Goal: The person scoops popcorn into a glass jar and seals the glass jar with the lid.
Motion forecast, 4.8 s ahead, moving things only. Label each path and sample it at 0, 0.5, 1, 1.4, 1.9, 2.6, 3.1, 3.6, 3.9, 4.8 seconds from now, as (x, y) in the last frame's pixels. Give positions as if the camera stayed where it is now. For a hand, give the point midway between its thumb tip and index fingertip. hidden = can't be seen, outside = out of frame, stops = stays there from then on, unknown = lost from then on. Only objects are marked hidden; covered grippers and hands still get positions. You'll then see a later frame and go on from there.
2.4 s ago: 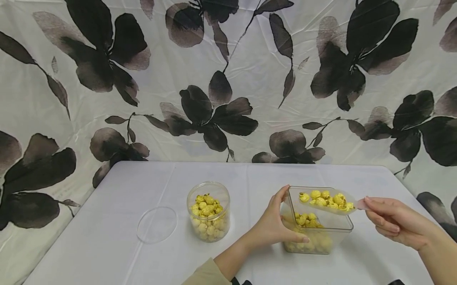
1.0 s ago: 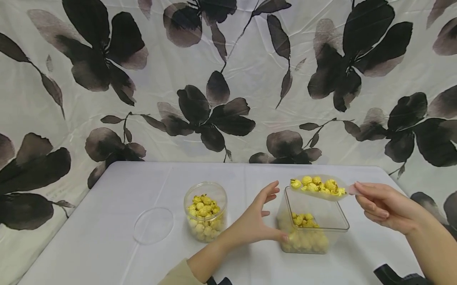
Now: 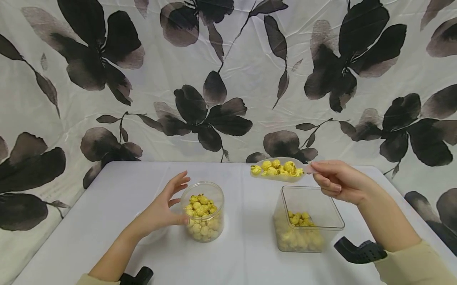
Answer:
translucent plastic scoop: (281, 169) (246, 179) (232, 184) (223, 187) (219, 185) (224, 183) (234, 178) (250, 171) (262, 170) (298, 165)
left hand: (184, 193) (191, 202) stops
right hand: (302, 168) (264, 173) (244, 175) (236, 176) (225, 178) (233, 176) (248, 171) (267, 164) (279, 163) (321, 164)

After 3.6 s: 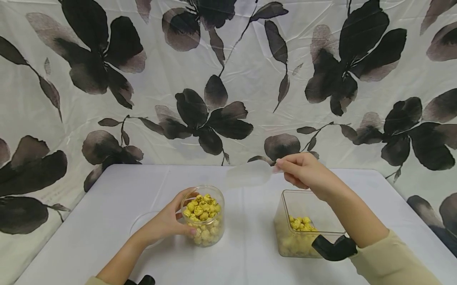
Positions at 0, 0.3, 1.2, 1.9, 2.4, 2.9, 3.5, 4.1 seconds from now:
translucent plastic scoop: (251, 174) (262, 173) (299, 168) (330, 180) (319, 203) (301, 214) (303, 219) (299, 225)
right hand: (268, 168) (280, 167) (322, 167) (348, 175) (326, 194) (300, 211) (309, 212) (304, 217)

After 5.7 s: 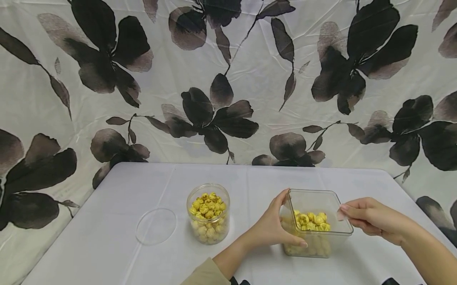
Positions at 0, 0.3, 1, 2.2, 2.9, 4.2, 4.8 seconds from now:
translucent plastic scoop: (314, 221) (313, 215) (312, 202) (319, 220) (322, 212) (318, 204) (322, 200)
right hand: (332, 212) (331, 207) (331, 198) (340, 212) (345, 208) (340, 205) (345, 200)

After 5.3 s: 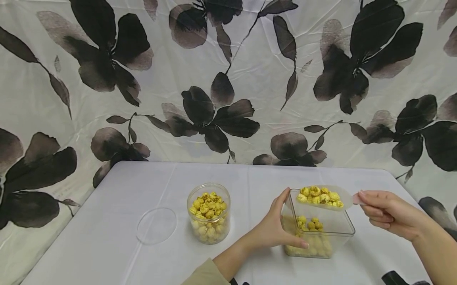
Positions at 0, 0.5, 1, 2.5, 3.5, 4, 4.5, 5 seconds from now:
translucent plastic scoop: (325, 197) (324, 195) (322, 191) (260, 180) (228, 186) (232, 183) (244, 179) (270, 170)
left hand: (290, 211) (286, 206) (275, 197) (196, 196) (199, 203) stops
right hand: (348, 198) (348, 196) (346, 192) (281, 175) (234, 176) (241, 175) (258, 170) (289, 163)

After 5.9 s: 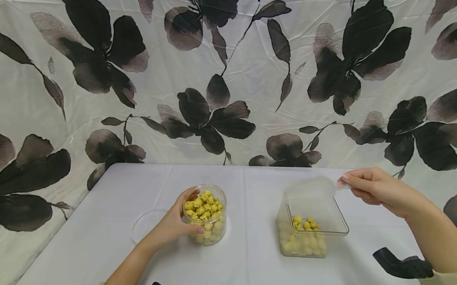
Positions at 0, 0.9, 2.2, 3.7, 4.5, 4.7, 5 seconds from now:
translucent plastic scoop: (311, 190) (308, 220) (306, 224) stops
right hand: (332, 183) (317, 213) (279, 176) (216, 199) (208, 204) stops

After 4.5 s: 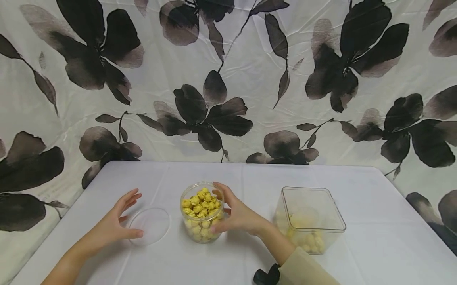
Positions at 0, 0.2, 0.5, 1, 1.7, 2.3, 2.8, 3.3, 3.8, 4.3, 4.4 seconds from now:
clear round jar lid: (149, 226) (149, 226) (148, 226) (151, 223) (154, 212) (156, 202) (158, 191) (166, 180) (176, 182) (197, 197) (200, 198)
left hand: (137, 208) (138, 216) (139, 224) (145, 219) (152, 206) (148, 197) (148, 185) (157, 174) (176, 177) (202, 193) (205, 195)

